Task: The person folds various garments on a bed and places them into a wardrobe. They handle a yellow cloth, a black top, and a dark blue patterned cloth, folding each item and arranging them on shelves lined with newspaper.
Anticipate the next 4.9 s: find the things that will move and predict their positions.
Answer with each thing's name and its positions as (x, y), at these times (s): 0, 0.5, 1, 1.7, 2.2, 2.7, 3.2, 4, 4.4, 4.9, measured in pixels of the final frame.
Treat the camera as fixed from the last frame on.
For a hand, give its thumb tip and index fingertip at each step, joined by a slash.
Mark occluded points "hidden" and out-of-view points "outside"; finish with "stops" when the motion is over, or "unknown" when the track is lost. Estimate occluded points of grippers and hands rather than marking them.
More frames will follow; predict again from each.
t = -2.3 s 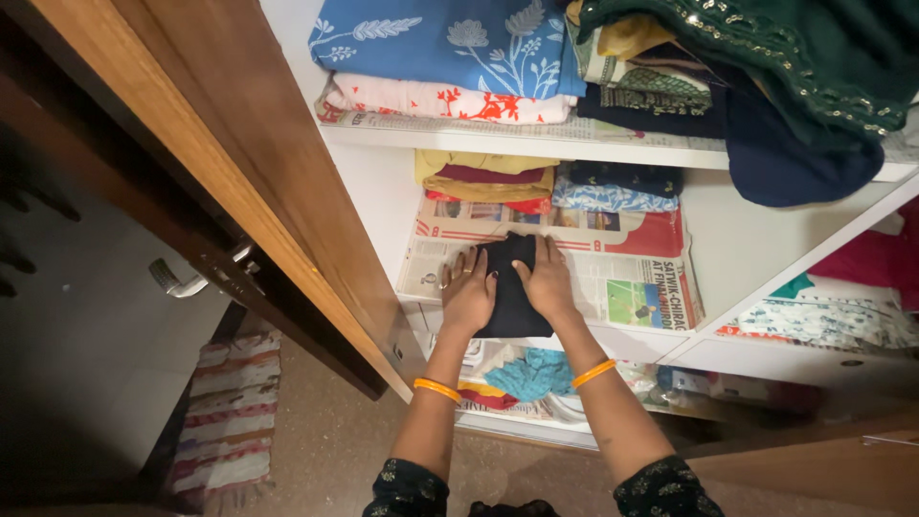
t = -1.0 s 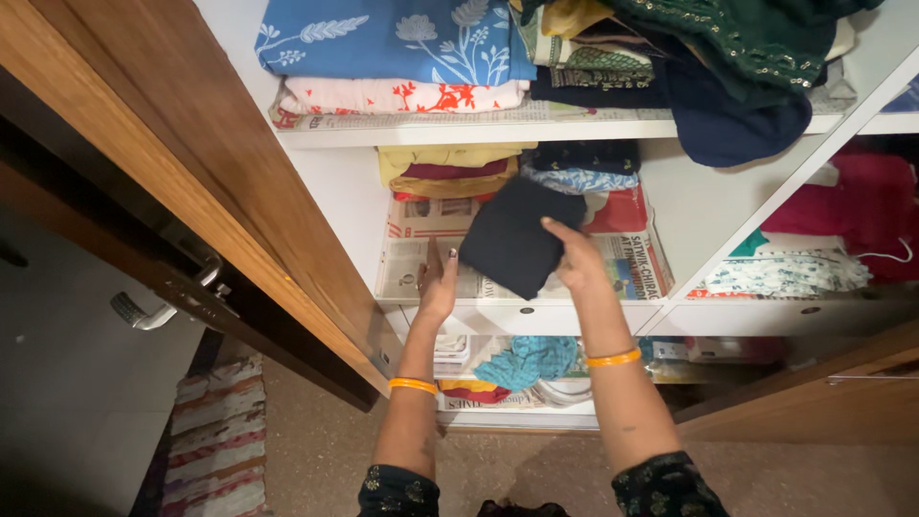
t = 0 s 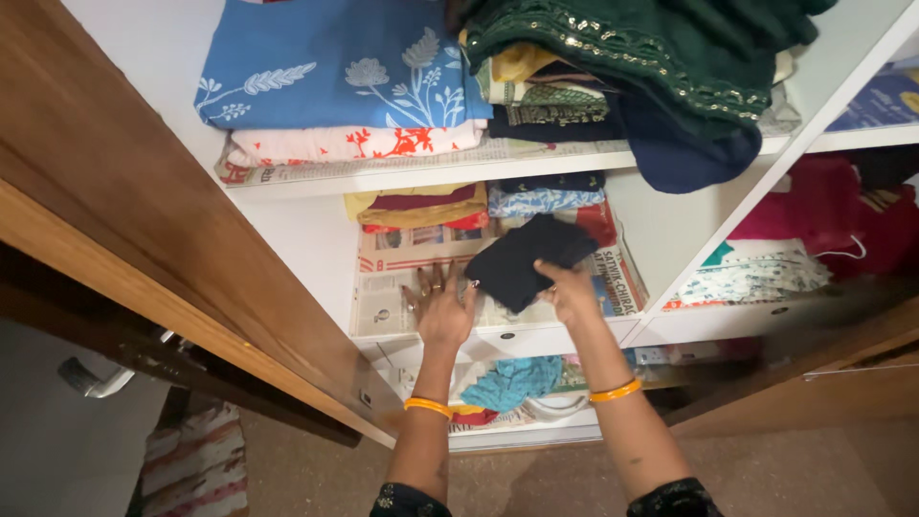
folded black cloth: (528, 261) hidden hidden (566, 176) stops
dark green sequined garment: (646, 40) (646, 40) (646, 40) (646, 40) (646, 40) (646, 40) (646, 40) (646, 40) (646, 40) outside
left hand: (475, 286)/(451, 258) (477, 287)/(451, 263) (476, 289)/(449, 268) (477, 289)/(449, 266) (479, 293)/(450, 264) (428, 296)/(392, 276) (422, 302)/(386, 283) (475, 303)/(442, 253) (574, 163)/(508, 71) (542, 59)/outside
right hand: (540, 261)/(553, 247) (576, 142)/(576, 136) (570, 169)/(564, 170) (523, 242)/(540, 202) (541, 289)/(563, 257) (574, 292)/(601, 267) (589, 312)/(625, 282) (583, 331)/(601, 288) (646, 241)/(654, 203) (599, 63)/outside

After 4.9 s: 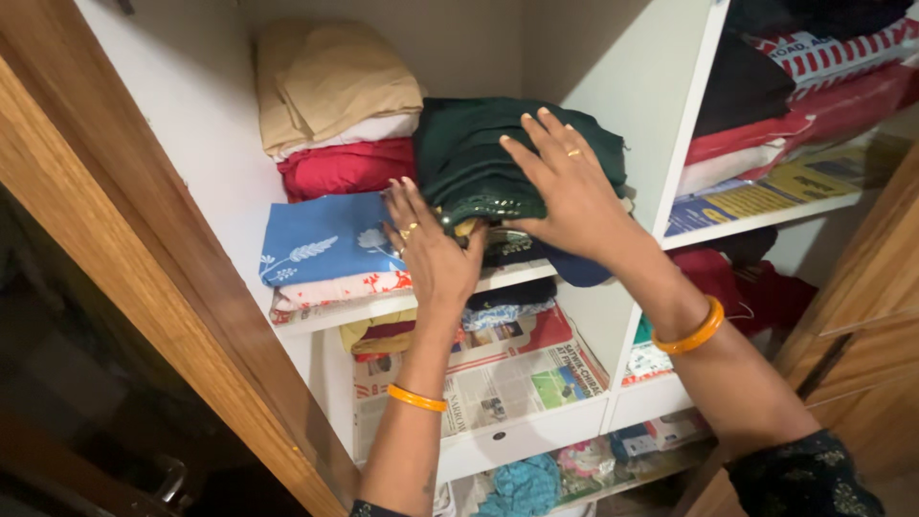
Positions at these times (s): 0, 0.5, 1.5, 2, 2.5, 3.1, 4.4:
dark green sequined garment: (503, 155) (514, 160) (513, 128) (481, 147) (498, 150) (553, 93) (550, 413)
left hand: (483, 224)/(401, 179) (483, 224)/(428, 185) (487, 230)/(446, 181) (487, 233)/(455, 187) (487, 235)/(461, 188) (486, 237)/(465, 190) (474, 409)/(484, 392)
right hand: (511, 223)/(508, 140) (554, 116)/(544, 133) (518, 73)/(516, 76) (479, 163)/(474, 90) (496, 157)/(483, 125) (592, 42)/(586, 44) (598, 351)/(579, 352)

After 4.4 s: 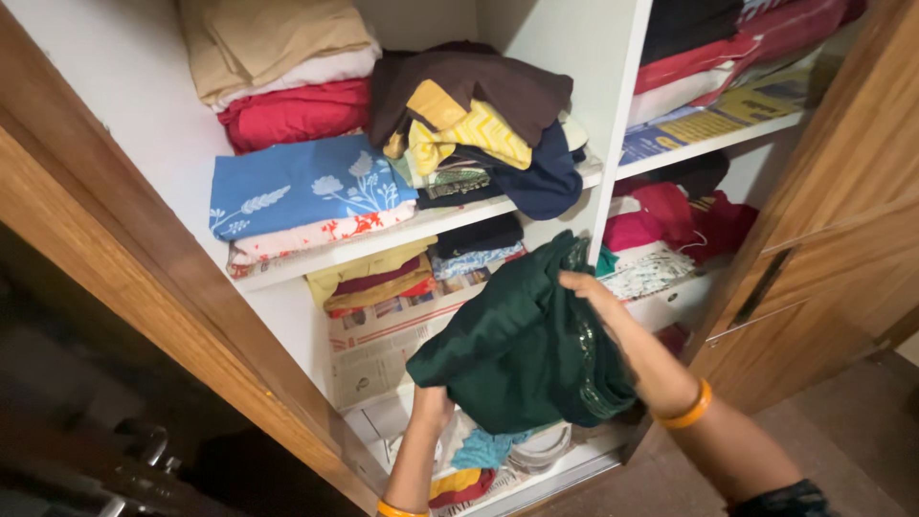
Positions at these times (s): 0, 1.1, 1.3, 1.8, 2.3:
dark green sequined garment: (520, 345) (477, 348) (475, 345) (492, 332) (498, 304)
left hand: (445, 349)/(454, 332) (422, 354)/(415, 349) (428, 358)/(426, 355) (435, 350)/(422, 351) (445, 331)/(405, 299)
right hand: (562, 279)/(543, 282) (521, 322)/(535, 291) (512, 331)/(525, 291) (495, 370)/(467, 338) (496, 263)/(498, 249)

